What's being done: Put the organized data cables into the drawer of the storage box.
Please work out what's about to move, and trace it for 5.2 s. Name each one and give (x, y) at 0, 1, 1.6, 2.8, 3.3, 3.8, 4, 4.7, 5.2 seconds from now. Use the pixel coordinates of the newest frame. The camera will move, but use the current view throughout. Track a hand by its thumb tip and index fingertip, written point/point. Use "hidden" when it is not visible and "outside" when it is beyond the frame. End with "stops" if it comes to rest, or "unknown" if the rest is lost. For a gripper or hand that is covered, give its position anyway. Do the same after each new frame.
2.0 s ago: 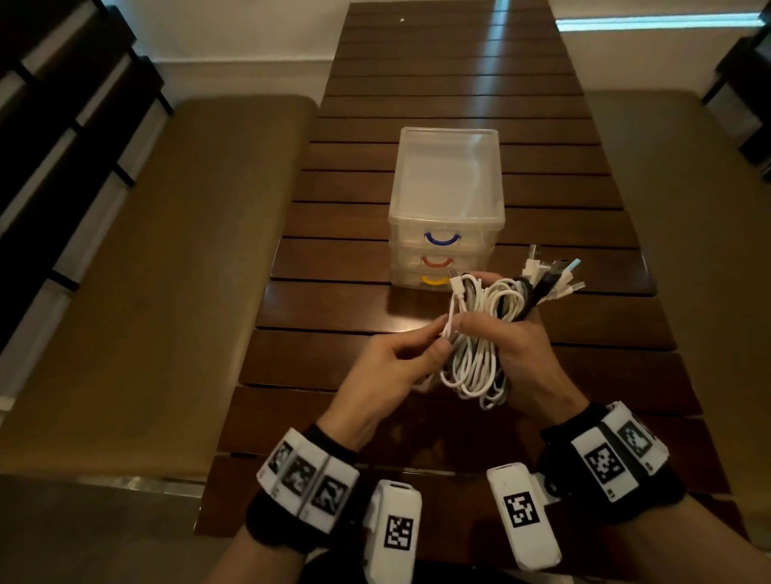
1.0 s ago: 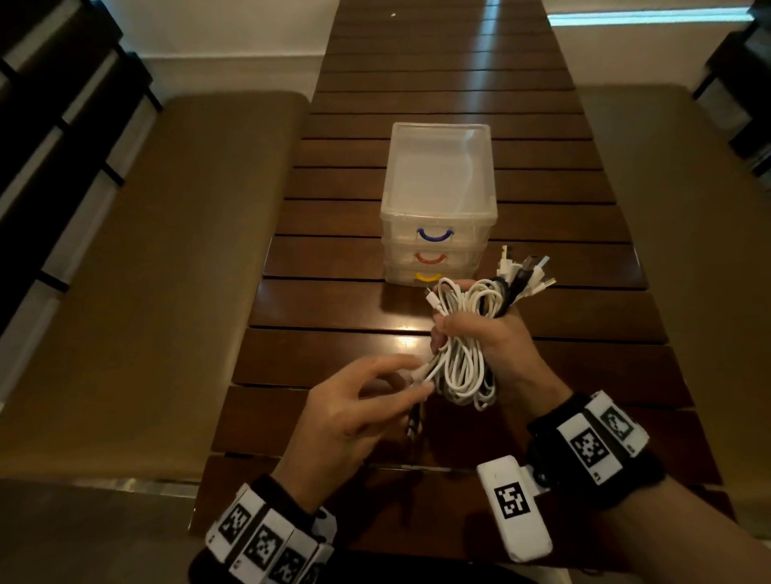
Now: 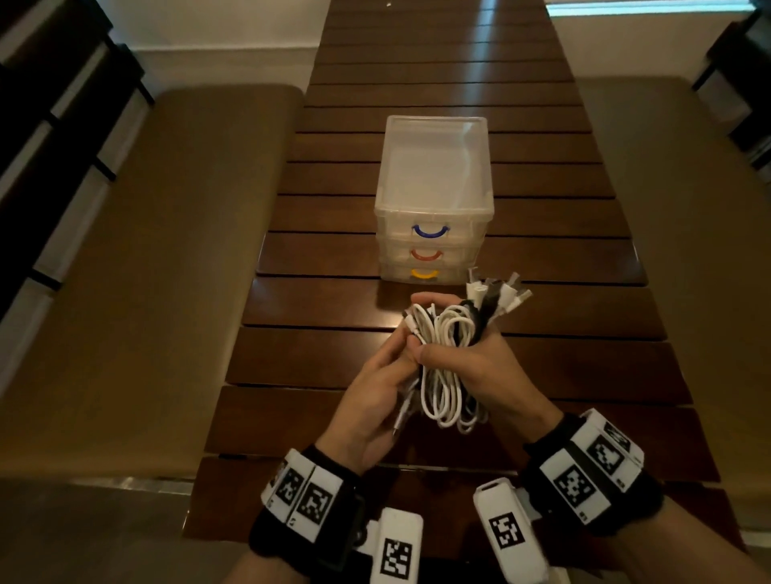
bundle of white and black data cables: (453, 352) (447, 348) (456, 326) (467, 240) (474, 254) (472, 280) (476, 290) (441, 381) (447, 370)
clear drawer with yellow handle: (425, 270) (425, 270) (425, 270) (424, 270) (438, 319) (443, 368) (459, 387) (446, 353) (446, 353)
translucent plastic storage box: (434, 197) (434, 197) (434, 197) (434, 197) (433, 220) (440, 240) (449, 236) stops
left hand: (425, 346)/(428, 317) (470, 392)/(465, 348) (461, 387)/(468, 361) (437, 319)/(436, 297) (467, 387)/(466, 363) (468, 461)/(472, 438) (482, 490)/(495, 451) (477, 405)/(440, 354) (487, 401)/(432, 319)
right hand: (411, 350)/(413, 300) (402, 357)/(403, 280) (410, 350)/(431, 261) (452, 267)/(444, 235) (455, 287)/(454, 259) (450, 307)/(457, 284) (459, 326)/(460, 236) (413, 362)/(405, 375) (413, 347)/(414, 363)

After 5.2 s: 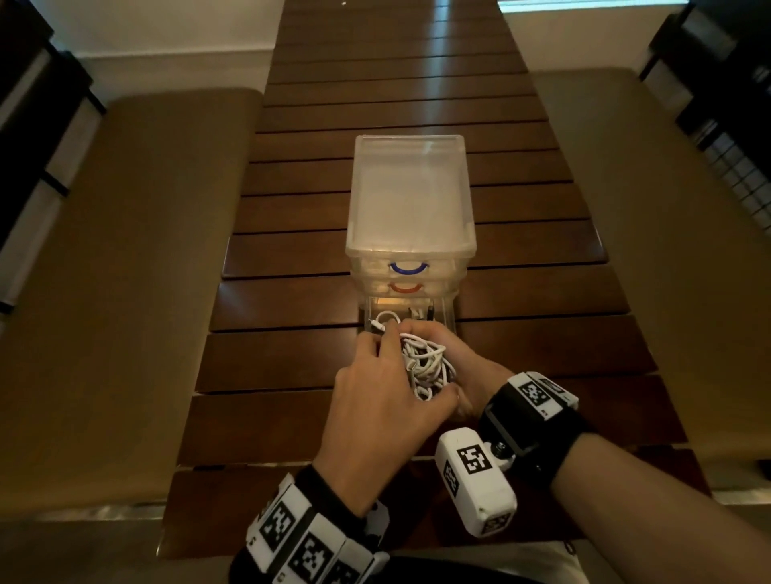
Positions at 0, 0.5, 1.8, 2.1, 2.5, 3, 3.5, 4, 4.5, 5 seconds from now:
bundle of white and black data cables: (420, 356) (412, 361) (421, 324) (424, 332) (423, 336) (427, 330) (426, 324) (430, 319) stops
left hand: (460, 382)/(402, 306) (455, 386)/(403, 312) (465, 366)/(410, 305) (470, 365)/(408, 305) (454, 358)/(422, 306) (450, 350)/(418, 313) (452, 341)/(416, 300) (449, 331)/(417, 300) (439, 339)/(423, 284) (443, 337)/(427, 284)
right hand: (386, 337)/(387, 352) (390, 340)/(382, 353) (430, 292)/(441, 320) (437, 308)/(436, 321) (420, 308)/(421, 330) (450, 292)/(458, 319) (453, 415)/(433, 308) (430, 382)/(460, 282) (446, 347)/(454, 286) (432, 339)/(445, 291)

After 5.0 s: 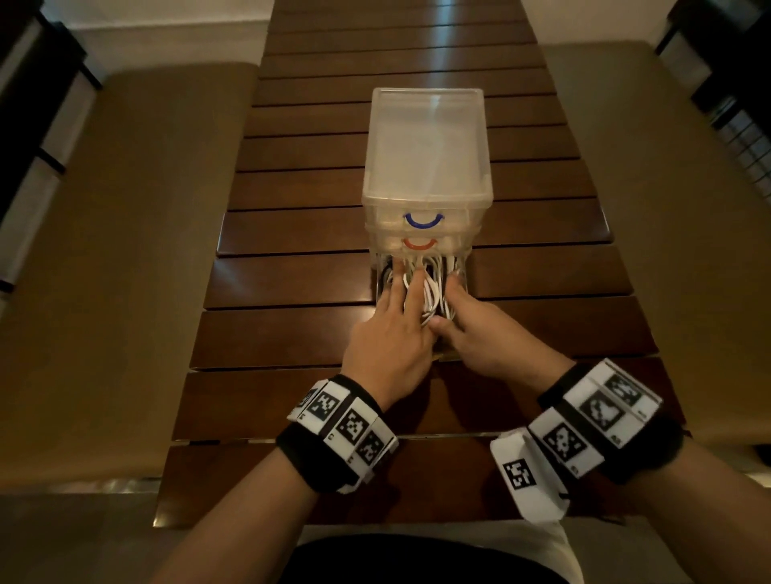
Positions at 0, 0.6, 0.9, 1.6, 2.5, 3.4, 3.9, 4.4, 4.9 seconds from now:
bundle of white and black data cables: (426, 295) (425, 291) (427, 290) (429, 291) (423, 288) (419, 288) (421, 288) (412, 285) (410, 281)
clear drawer with yellow handle: (424, 307) (424, 307) (424, 307) (424, 307) (424, 307) (424, 307) (424, 307) (419, 298) (417, 293)
translucent plastic storage box: (426, 177) (426, 177) (426, 177) (426, 177) (426, 177) (426, 177) (426, 177) (426, 177) (402, 150)
left hand: (438, 315)/(423, 262) (429, 318)/(427, 271) (429, 321)/(434, 273) (437, 313)/(439, 273) (421, 307)/(422, 267) (412, 331)/(417, 258) (411, 306)/(421, 263) (410, 243)/(413, 127) (390, 225)/(415, 136)
right hand: (428, 318)/(442, 270) (436, 325)/(443, 276) (408, 328)/(436, 271) (474, 348)/(448, 285) (406, 339)/(420, 280) (405, 333)/(407, 283) (399, 354)/(408, 291) (397, 340)/(408, 280) (404, 328)/(405, 269)

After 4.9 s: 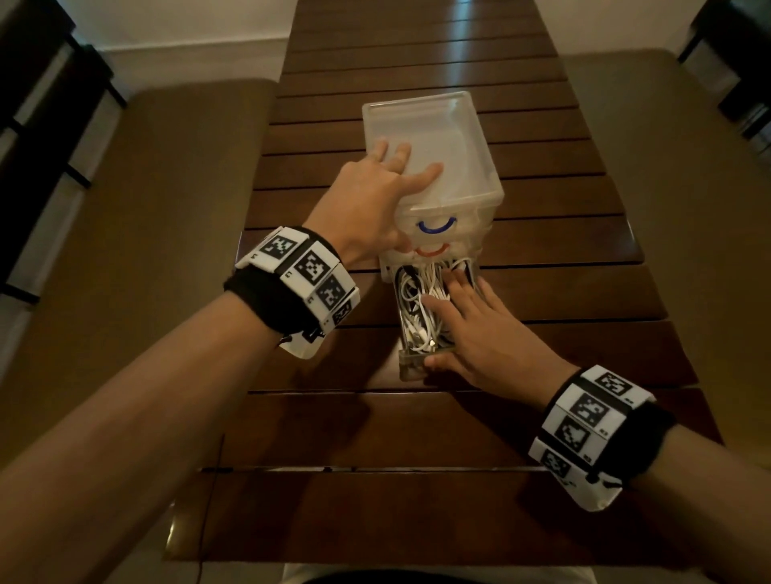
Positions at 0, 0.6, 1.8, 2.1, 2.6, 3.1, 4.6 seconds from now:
clear drawer with yellow handle: (438, 320) (439, 309) (422, 319) (424, 321) (425, 311) (438, 330) (437, 321)
translucent plastic storage box: (430, 183) (428, 182) (438, 203) (435, 204) (433, 209) (441, 230) (441, 233)
left hand: (410, 248)/(436, 158) (407, 240)/(434, 160) (412, 268)/(389, 154) (405, 352)/(373, 235) (408, 331)/(390, 264) (422, 326)/(404, 287) (412, 327)/(389, 290)
right hand: (423, 355)/(425, 292) (429, 332)/(426, 276) (450, 342)/(456, 291) (451, 356)/(480, 242) (458, 331)/(476, 259) (425, 319)/(457, 267) (460, 339)/(481, 290)

